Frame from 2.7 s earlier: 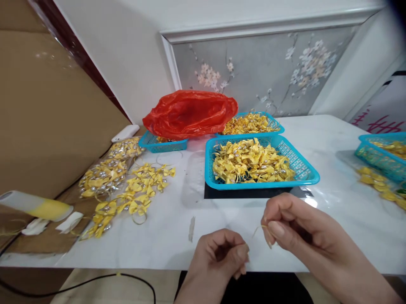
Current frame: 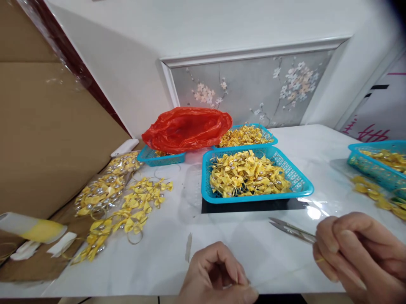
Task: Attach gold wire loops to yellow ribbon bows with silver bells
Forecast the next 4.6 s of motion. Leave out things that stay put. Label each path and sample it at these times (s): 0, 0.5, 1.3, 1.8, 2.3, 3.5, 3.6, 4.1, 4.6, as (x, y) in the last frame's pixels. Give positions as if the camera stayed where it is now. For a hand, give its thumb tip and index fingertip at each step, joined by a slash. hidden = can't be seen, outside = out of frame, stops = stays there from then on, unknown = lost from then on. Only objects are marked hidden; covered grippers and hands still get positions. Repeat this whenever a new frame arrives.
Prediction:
yellow ribbon bow with silver bell and gold loop: hidden hidden (265, 227) outside outside hidden outside outside hidden
left hand: (258, 294)/(231, 283) (250, 249)/(244, 242) (241, 242)/(246, 239) outside/(263, 303) outside unknown

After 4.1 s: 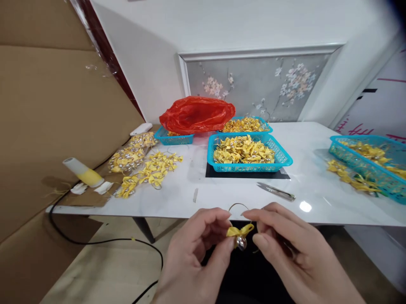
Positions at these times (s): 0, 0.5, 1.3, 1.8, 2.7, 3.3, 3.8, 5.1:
yellow ribbon bow with silver bell and gold loop: (240, 234) (242, 240) (238, 246) (240, 239) (238, 237) (225, 228) (210, 211) (234, 239)
left hand: (235, 238)/(232, 220) (246, 240)/(238, 239) (237, 234)/(231, 226) (235, 239)/(236, 238) (232, 249)/(239, 237) (221, 232)/(216, 217) (216, 223)/(217, 207) (229, 245)/(226, 230)
right hand: (250, 234)/(239, 224) (247, 236)/(245, 254) (237, 243)/(242, 263) (239, 232)/(241, 254) (243, 244)/(239, 260) (263, 232)/(254, 222) (235, 219)/(221, 219) (247, 230)/(235, 239)

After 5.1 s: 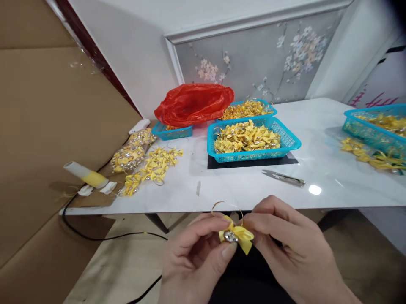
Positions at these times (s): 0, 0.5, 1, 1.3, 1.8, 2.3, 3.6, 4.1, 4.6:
yellow ribbon bow with silver bell and gold loop: (237, 235) (234, 235) (227, 228) (227, 229) (235, 239) (236, 240) (238, 224) stops
left hand: (231, 242)/(226, 227) (236, 245)/(227, 233) (229, 237)/(225, 224) (230, 237)/(221, 221) (229, 224)/(231, 229) (225, 223)/(230, 229) (229, 216)/(230, 220) (231, 216)/(228, 218) (227, 213)/(228, 218)
right hand: (250, 224)/(238, 234) (247, 226)/(239, 231) (246, 233)/(233, 239) (254, 226)/(242, 227) (247, 236)/(234, 234) (247, 235)/(237, 235) (237, 226)/(235, 240) (235, 231)/(227, 225) (239, 233)/(226, 228)

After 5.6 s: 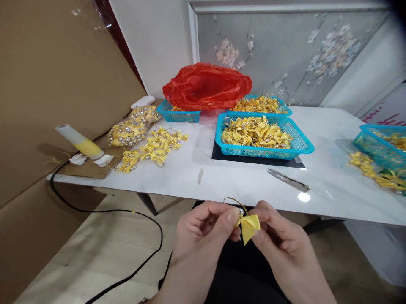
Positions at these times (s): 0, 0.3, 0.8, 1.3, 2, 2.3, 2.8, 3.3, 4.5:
left hand: (238, 209)/(241, 218) (240, 211)/(241, 219) (238, 211)/(241, 220) (236, 211)/(238, 216) (236, 213)/(234, 214) (236, 213)/(239, 219) (236, 212)/(239, 220) (237, 213)/(239, 221) (236, 213)/(231, 212)
right hand: (247, 224)/(238, 230) (248, 227)/(238, 233) (245, 226)/(236, 232) (246, 226)/(235, 231) (246, 226)/(234, 229) (247, 226)/(236, 235) (246, 225)/(238, 236) (246, 225)/(240, 239) (244, 224)/(239, 232)

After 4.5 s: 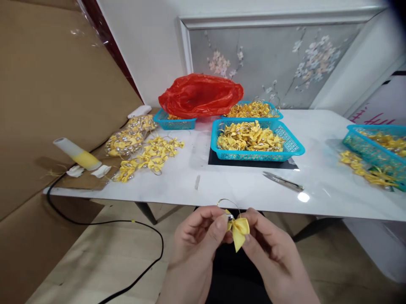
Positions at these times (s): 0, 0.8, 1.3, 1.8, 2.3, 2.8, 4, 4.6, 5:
yellow ribbon bow with silver bell and gold loop: (237, 228) (231, 222) (228, 215) (222, 213) (226, 214) (226, 215) (245, 193) (256, 166) (251, 157)
needle with thin yellow thread: hidden hidden (234, 238) (233, 234) (232, 231) (237, 244) hidden hidden (241, 164)
left hand: (230, 218)/(227, 218) (238, 228)/(230, 223) (232, 221)/(225, 215) (227, 213)/(211, 194) (231, 215)/(222, 206) (232, 220)/(223, 210) (240, 196)/(248, 195) (247, 170)/(259, 164) (251, 151)/(246, 154)
right hand: (239, 228)/(235, 237) (249, 224)/(241, 214) (247, 244)/(237, 258) unknown

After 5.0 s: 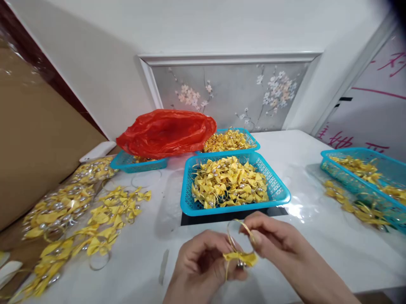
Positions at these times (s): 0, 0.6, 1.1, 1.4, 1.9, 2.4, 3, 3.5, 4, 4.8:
yellow ribbon bow with silver bell and gold loop: (240, 258) (236, 290) (230, 269) (229, 275) (233, 282) (222, 262) (230, 265) (229, 262) (227, 258) (219, 292)
needle with thin yellow thread: (227, 269) (221, 290) (227, 278) (241, 238) (253, 241) (244, 244) hidden hidden hidden hidden
left hand: (239, 257)/(232, 258) (241, 287)/(233, 282) (234, 265)/(223, 258) (232, 276)/(225, 244) (232, 282)/(227, 251) (228, 266)/(218, 243) (238, 277)/(220, 239) (235, 263)/(226, 259) (234, 276)/(221, 243) (221, 266)/(220, 261)
right hand: (248, 241)/(243, 244) (238, 247)/(243, 255) (242, 211)/(247, 215) (255, 206)/(260, 208) (268, 203)/(270, 201) (257, 220)/(254, 229) (232, 242)/(245, 270) (231, 243)/(237, 269) (229, 258)/(233, 276) (274, 210)/(275, 191)

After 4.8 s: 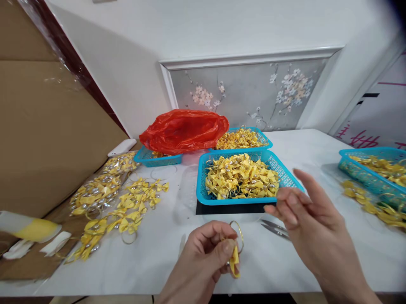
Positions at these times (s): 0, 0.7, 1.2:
yellow ribbon bow with silver bell and gold loop: (234, 258) (229, 236) (231, 244)
left hand: (236, 237)/(234, 236) (221, 228)/(226, 226) (223, 233)/(225, 230)
right hand: (285, 196)/(287, 180) (233, 225)/(237, 240) (251, 218)/(232, 214)

